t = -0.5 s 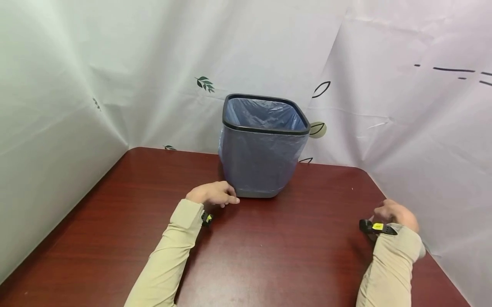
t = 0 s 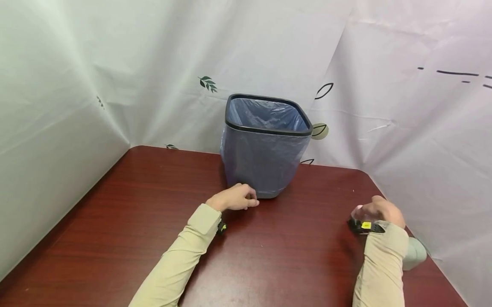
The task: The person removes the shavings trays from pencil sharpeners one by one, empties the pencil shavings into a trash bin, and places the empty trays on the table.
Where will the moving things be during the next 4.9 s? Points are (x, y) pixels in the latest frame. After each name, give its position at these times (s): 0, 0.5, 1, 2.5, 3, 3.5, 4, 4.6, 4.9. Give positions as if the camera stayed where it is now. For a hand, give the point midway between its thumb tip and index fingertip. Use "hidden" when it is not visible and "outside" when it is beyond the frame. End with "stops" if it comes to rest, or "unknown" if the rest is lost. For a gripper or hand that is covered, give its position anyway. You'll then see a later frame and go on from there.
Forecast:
pink pencil sharpener: hidden (341, 208) (326, 205) (305, 206) (305, 206) (307, 207) (317, 206) (319, 206) (323, 206)
clear plastic shavings tray: hidden hidden (316, 213) (294, 211) (294, 211) (293, 211) (286, 205) stops
left hand: (253, 206) (267, 206) (280, 210) (294, 210) (293, 213) (290, 213) (283, 205) stops

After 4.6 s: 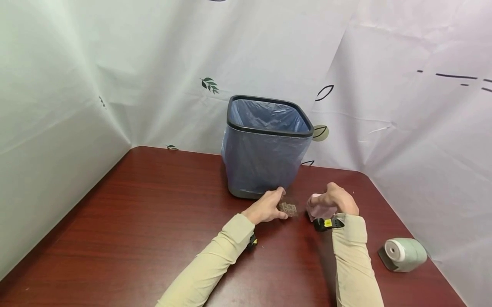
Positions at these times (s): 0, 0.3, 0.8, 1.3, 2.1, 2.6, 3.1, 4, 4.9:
clear plastic shavings tray: (288, 206) (286, 208) (283, 204) (282, 204) (282, 202) (278, 197) (276, 194) (269, 188) (268, 185)
left hand: (284, 208) (283, 209) (280, 206) (277, 205) (276, 204) (272, 198) (268, 194) (261, 189) (259, 185)
right hand: (318, 205) (322, 203) (321, 203) (320, 197) (322, 138) (311, 131) stops

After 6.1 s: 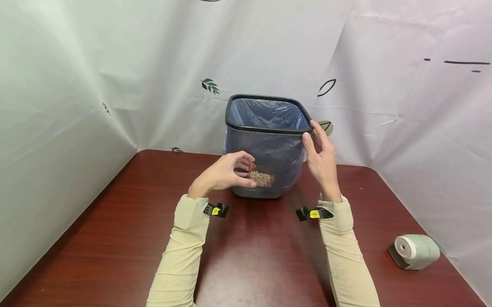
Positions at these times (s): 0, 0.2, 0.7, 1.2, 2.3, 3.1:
clear plastic shavings tray: (261, 177) (261, 174) (260, 170) (262, 168) (261, 161) hidden
left hand: (251, 174) (250, 171) (250, 168) (252, 167) (249, 160) unknown

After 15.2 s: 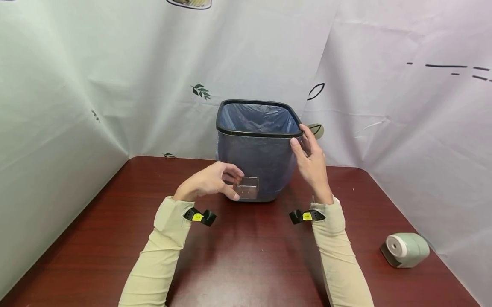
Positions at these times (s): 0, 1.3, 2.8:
clear plastic shavings tray: (246, 188) (242, 212) (240, 215)
left hand: (237, 189) (232, 214) unknown

